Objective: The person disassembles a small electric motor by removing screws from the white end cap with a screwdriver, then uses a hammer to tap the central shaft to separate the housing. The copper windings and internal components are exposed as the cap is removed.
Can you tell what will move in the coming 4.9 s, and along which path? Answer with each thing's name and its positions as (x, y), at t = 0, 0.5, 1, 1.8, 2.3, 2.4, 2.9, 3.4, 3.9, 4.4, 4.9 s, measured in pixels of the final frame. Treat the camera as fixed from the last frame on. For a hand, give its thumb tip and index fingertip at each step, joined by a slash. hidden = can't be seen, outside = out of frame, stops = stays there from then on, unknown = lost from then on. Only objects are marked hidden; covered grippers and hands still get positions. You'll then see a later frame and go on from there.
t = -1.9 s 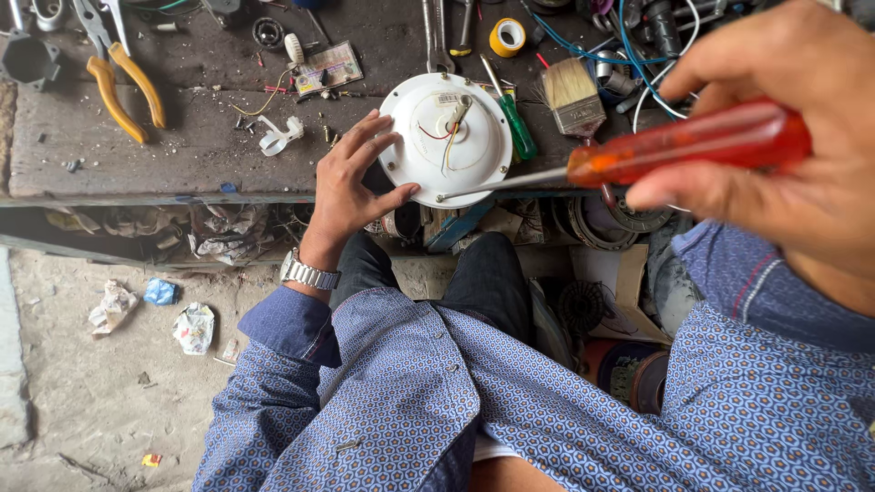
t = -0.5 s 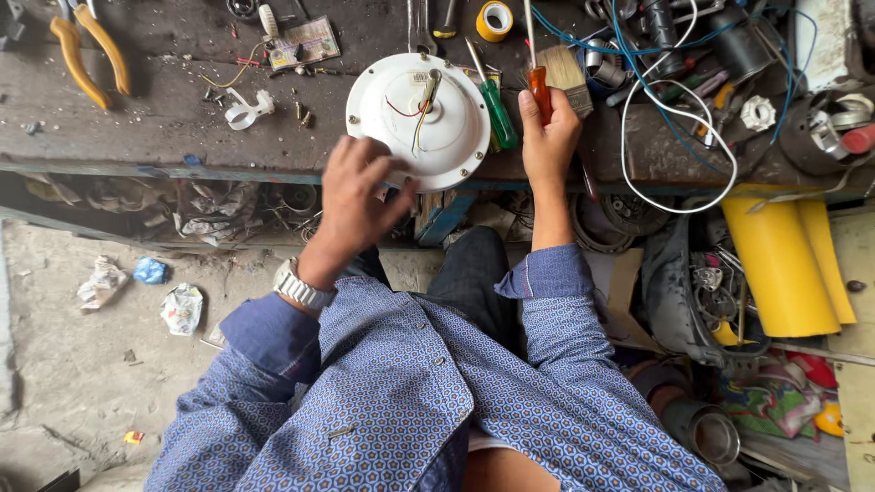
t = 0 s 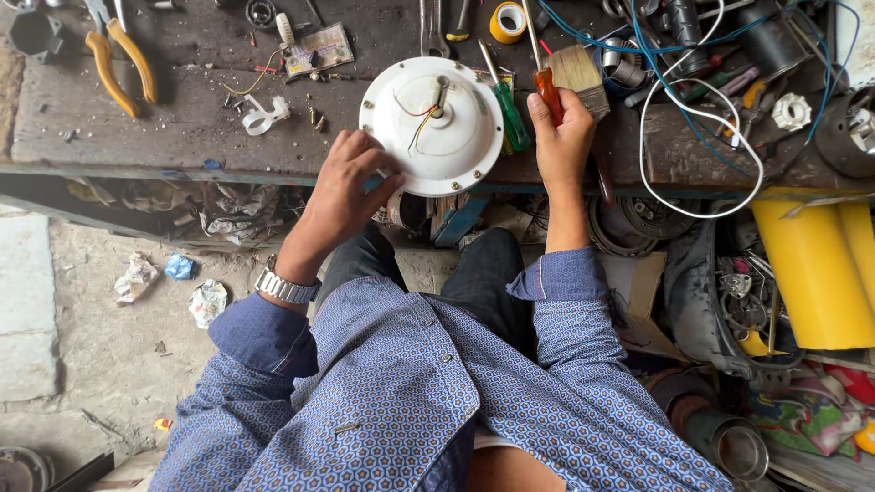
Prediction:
long red-handled screwdriver: (540, 68) (532, 69) (515, 78) (525, 69) (560, 35) (554, 25) (521, 23) (506, 39) (505, 63) (501, 76) (495, 75)
left hand: (401, 181)/(391, 171) (407, 181)/(393, 168) (417, 170)/(392, 168) (418, 167)/(394, 166) (416, 169)/(401, 163) (414, 164)/(397, 163) (410, 161)/(393, 156) (374, 141)/(368, 143) (311, 114)/(304, 107) (306, 120)/(302, 104) (299, 126)/(298, 110)

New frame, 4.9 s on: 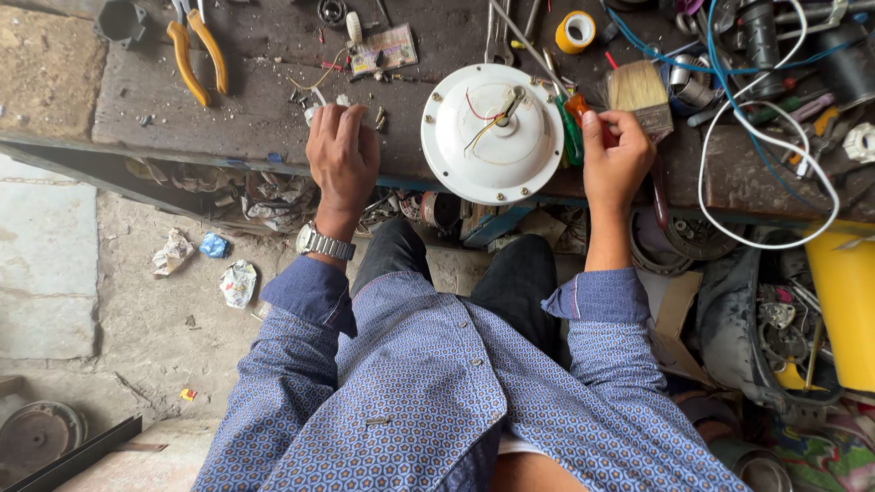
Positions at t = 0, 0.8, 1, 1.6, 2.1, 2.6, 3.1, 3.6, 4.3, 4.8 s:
long red-handled screwdriver: (569, 94) (560, 114) stops
right hand: (588, 115)/(598, 120) (483, 128)/(492, 105) (502, 133)/(502, 124) (505, 126)/(516, 107) (513, 115)/(516, 91) (499, 114)/(519, 80) (514, 77)/(511, 86) (479, 125)/(497, 95) (505, 100)/(507, 88) (518, 69)/(525, 63)

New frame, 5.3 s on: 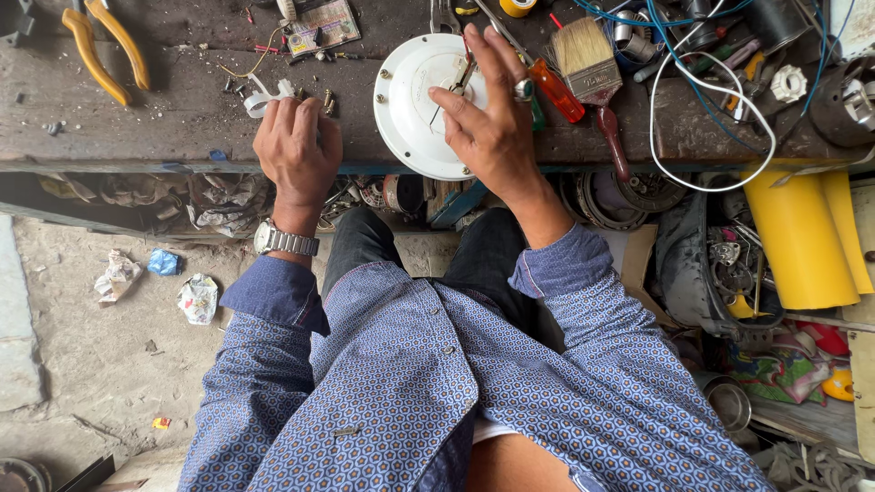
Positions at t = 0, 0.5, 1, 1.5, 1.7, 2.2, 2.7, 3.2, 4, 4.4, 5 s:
white round fan motor: (443, 107) (443, 107) (443, 107) (443, 107) (443, 107) (443, 107) (443, 107) (443, 107) (451, 111) (444, 120) (430, 88)
left hand: (319, 115)/(318, 106) (318, 117)/(315, 106) (321, 117)/(319, 105) (320, 119)/(318, 108) (319, 117)/(319, 108) (321, 119)/(319, 107) (322, 117)/(320, 107) (321, 113)/(319, 104) (332, 122)/(326, 109) (403, 176)/(435, 151) (417, 69)/(463, 47)
right hand: (450, 107)/(441, 97) (463, 60)/(466, 52) (476, 53)/(475, 48) (460, 65)/(469, 38) (463, 72)/(468, 62) (493, 61)/(483, 60) (455, 92)/(457, 83) (465, 103)/(484, 57) (481, 79)/(467, 82) (518, 77)/(493, 89) (497, 98)/(489, 68)

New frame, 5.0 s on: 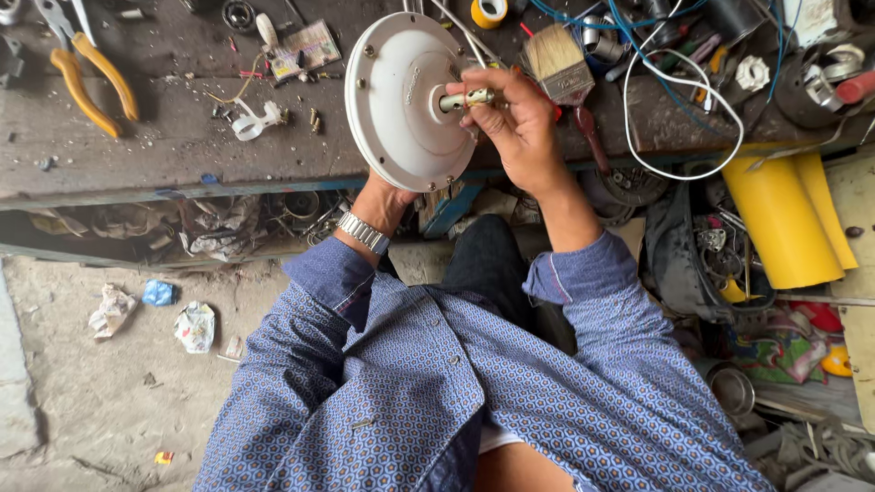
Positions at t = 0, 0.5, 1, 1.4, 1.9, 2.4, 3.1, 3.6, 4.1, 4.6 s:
white round fan motor: (412, 102) (411, 109) (407, 111) (412, 123) (419, 122) (418, 121) (438, 123) (430, 133) (415, 155) (419, 146)
left hand: (399, 87)/(440, 63) (404, 88)/(442, 67) (400, 83)/(443, 61) (408, 89)/(454, 74) (414, 97)/(460, 88) (403, 97)/(451, 85) (384, 100)/(462, 112) (371, 121)/(415, 128) (330, 159)/(356, 171) (403, 102)/(374, 101)
right hand: (473, 105)/(464, 79) (458, 81)/(476, 101) (505, 81)/(493, 106) (461, 111)/(452, 78) (441, 95)/(462, 83) (523, 106)/(487, 116) (521, 124)/(474, 101) (489, 117)/(472, 100) (475, 112)/(467, 113) (477, 112)/(468, 111)

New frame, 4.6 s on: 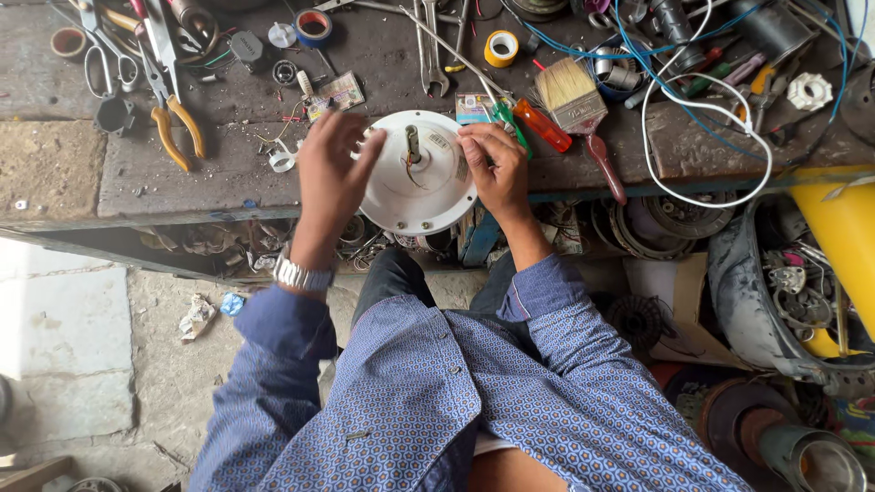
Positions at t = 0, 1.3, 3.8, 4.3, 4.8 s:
white round fan motor: (413, 172) (502, 263) (397, 123) stops
left hand: (384, 133)/(363, 133) (523, 254)/(484, 227) (380, 166)/(383, 135) (378, 166)/(377, 132) (374, 165)/(374, 129)
right hand: (466, 138)/(462, 137) (471, 242)/(457, 231) unknown

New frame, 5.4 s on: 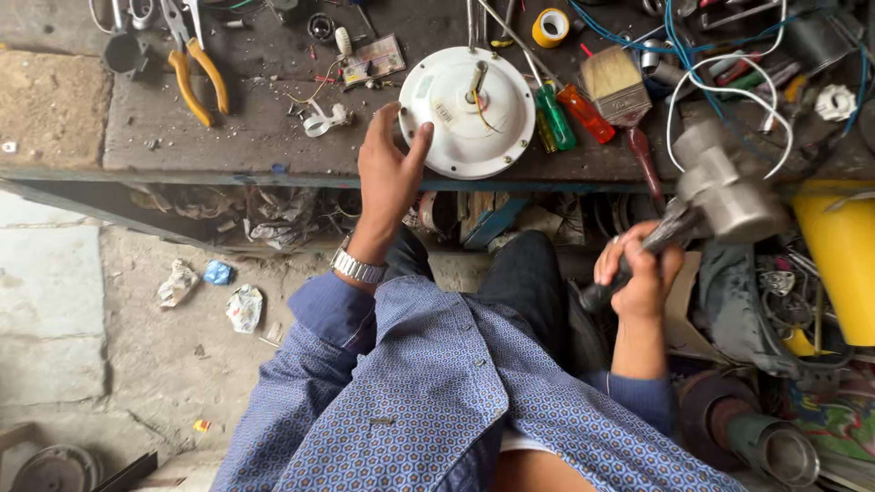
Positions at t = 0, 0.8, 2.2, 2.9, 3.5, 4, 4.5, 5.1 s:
white round fan motor: (466, 112) (482, 97) (475, 95) (485, 84) (484, 46) (438, 118) (448, 67) (432, 71)
steel hammer with black handle: (690, 209) (609, 251) (579, 236) (571, 248) (599, 246) (603, 249) (595, 245) (610, 241)
left hand: (431, 122)/(397, 96) (459, 138)/(407, 97) (378, 86)/(363, 89) (452, 91)/(453, 94) (380, 78)/(408, 63) (447, 99)/(477, 77) (437, 59)/(459, 25) (432, 55)/(454, 18)
right hand: (636, 242)/(634, 236) (585, 282)/(574, 284) (561, 272)/(554, 276) (555, 280)/(546, 284) (577, 277)/(566, 284) (584, 277)/(565, 270) (569, 284)/(546, 257) (570, 278)/(548, 263)

